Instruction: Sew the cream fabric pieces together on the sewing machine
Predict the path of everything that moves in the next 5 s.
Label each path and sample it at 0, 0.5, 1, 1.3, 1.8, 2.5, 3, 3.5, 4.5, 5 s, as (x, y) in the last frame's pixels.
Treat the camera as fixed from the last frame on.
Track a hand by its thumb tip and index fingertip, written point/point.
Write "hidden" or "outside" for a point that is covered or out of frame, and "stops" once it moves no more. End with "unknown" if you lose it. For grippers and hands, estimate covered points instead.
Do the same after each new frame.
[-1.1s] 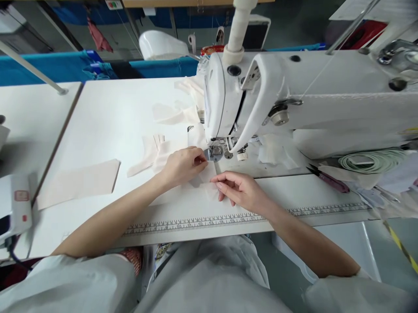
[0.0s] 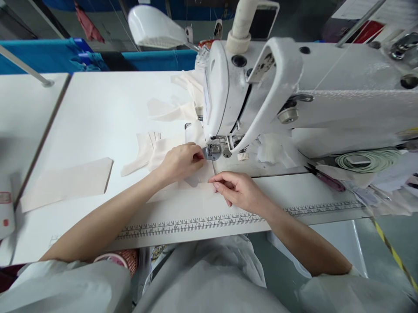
sheer cream fabric piece: (197, 178) (197, 179) (197, 179) (197, 179) (197, 180) (176, 167) (175, 156) (178, 149) stops
left hand: (201, 160)/(200, 162) (201, 160)/(200, 162) (201, 161)/(200, 161) (201, 160)/(200, 162) (201, 161)/(199, 162) (205, 184)/(209, 172) (206, 179)/(207, 164) (205, 176)/(208, 160) (205, 174)/(207, 160) (206, 172)/(209, 157)
right hand: (214, 185)/(210, 187) (214, 185)/(210, 188) (218, 178)/(211, 169) (223, 176)/(216, 168) (221, 178)/(212, 169) (215, 180)/(212, 172) (216, 171)/(209, 161) (216, 167)/(210, 158) (215, 166)/(210, 157) (232, 144)/(237, 151)

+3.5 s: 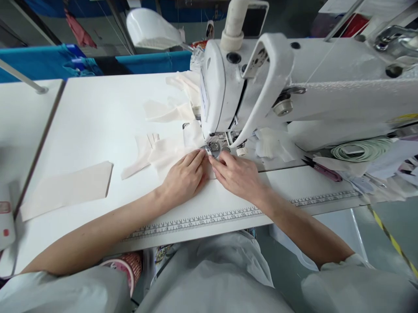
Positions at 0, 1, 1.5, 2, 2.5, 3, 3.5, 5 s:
left hand: (206, 174)/(207, 159) (206, 172)/(207, 158) (206, 171)/(208, 155) (204, 171)/(208, 157) (208, 180)/(208, 178) (207, 179)/(208, 177) (209, 177)/(208, 176) (208, 174)/(212, 174)
right hand: (216, 165)/(210, 156) (215, 164)/(209, 155) (230, 141)/(235, 148) (229, 145)/(234, 152) (220, 175)/(217, 172) (220, 171)/(219, 176) (217, 170)/(215, 174) (221, 183)/(221, 178)

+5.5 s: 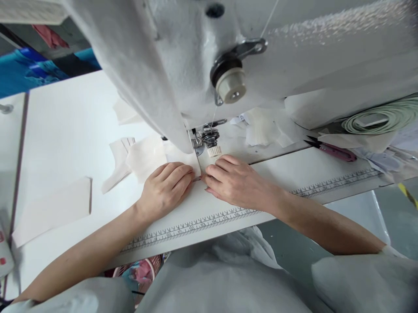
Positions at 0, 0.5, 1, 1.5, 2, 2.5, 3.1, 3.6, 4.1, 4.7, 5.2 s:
sheer cream fabric piece: (160, 155) (160, 154) (159, 154) (158, 155) (157, 154) (156, 155) (157, 156) (156, 155) (156, 157) (156, 153) (150, 147)
left hand: (191, 178)/(195, 177) (190, 176)/(194, 176) (192, 177)/(196, 175) (193, 178)/(197, 176) (188, 172)/(192, 171) (192, 177)/(196, 175) (192, 178)/(199, 174) (193, 178)/(198, 175) (194, 178)/(197, 175) (192, 176)/(196, 174) (188, 164)/(192, 161)
right hand: (207, 185)/(209, 179) (208, 183)/(209, 179) (209, 180)/(209, 179) (208, 180)/(210, 180) (208, 182)/(204, 179) (209, 185)/(201, 179) (210, 184)/(205, 182) (210, 184)/(207, 184) (210, 184)/(204, 182) (207, 181)/(202, 180) (204, 173)/(196, 167)

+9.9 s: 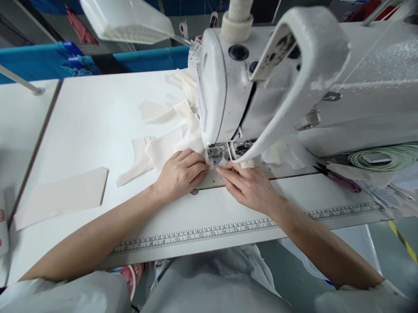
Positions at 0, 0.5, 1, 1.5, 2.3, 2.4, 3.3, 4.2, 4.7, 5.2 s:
left hand: (206, 168)/(209, 169) (206, 168)/(208, 168) (205, 167)/(208, 168) (206, 168)/(209, 169) (210, 167)/(211, 167) (210, 166)/(210, 167) (209, 167)/(211, 169) (207, 173)/(207, 175) (206, 180)/(213, 172) (211, 185)/(216, 173)

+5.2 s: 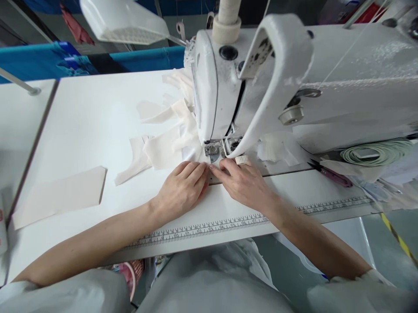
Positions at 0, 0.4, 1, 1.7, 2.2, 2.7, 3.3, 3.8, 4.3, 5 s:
left hand: (208, 182)/(213, 171) (207, 180)/(210, 171) (205, 172)/(205, 168) (202, 169)/(202, 170) (201, 171)/(203, 170) (199, 170)/(202, 171) (202, 168)/(204, 167) stops

